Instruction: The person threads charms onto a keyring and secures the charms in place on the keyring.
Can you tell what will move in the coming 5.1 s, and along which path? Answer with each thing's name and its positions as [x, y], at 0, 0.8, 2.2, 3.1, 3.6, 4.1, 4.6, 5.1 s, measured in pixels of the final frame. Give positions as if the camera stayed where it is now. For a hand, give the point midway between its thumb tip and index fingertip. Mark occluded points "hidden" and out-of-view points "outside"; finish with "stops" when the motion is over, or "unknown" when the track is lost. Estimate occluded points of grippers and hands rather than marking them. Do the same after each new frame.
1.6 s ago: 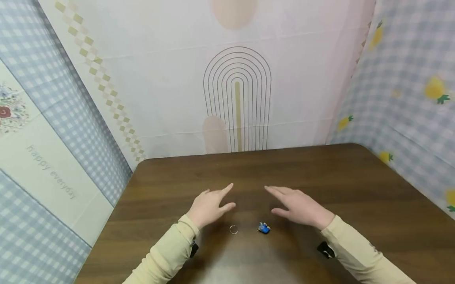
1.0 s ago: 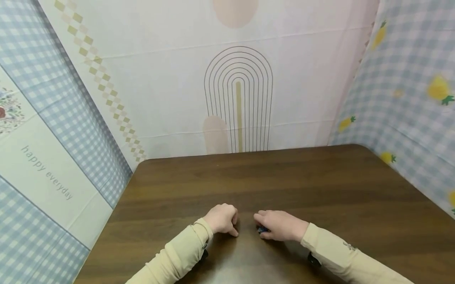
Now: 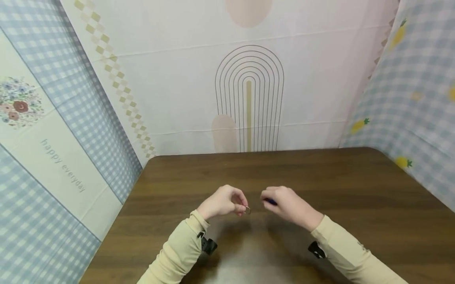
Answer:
metal keyring: [247, 211] [251, 190] [250, 193] [253, 192] [255, 187] [254, 191] [258, 181] [257, 183]
small blue charm: [271, 202] [272, 188] [269, 193] [273, 193] [274, 194] [273, 195] [277, 189] [276, 191]
left hand: [248, 210] [251, 188] [254, 189] [257, 187] [257, 185] [256, 186] [259, 182] [257, 180]
right hand: [265, 204] [260, 188] [257, 192] [259, 191] [261, 193] [260, 193] [266, 185] [264, 183]

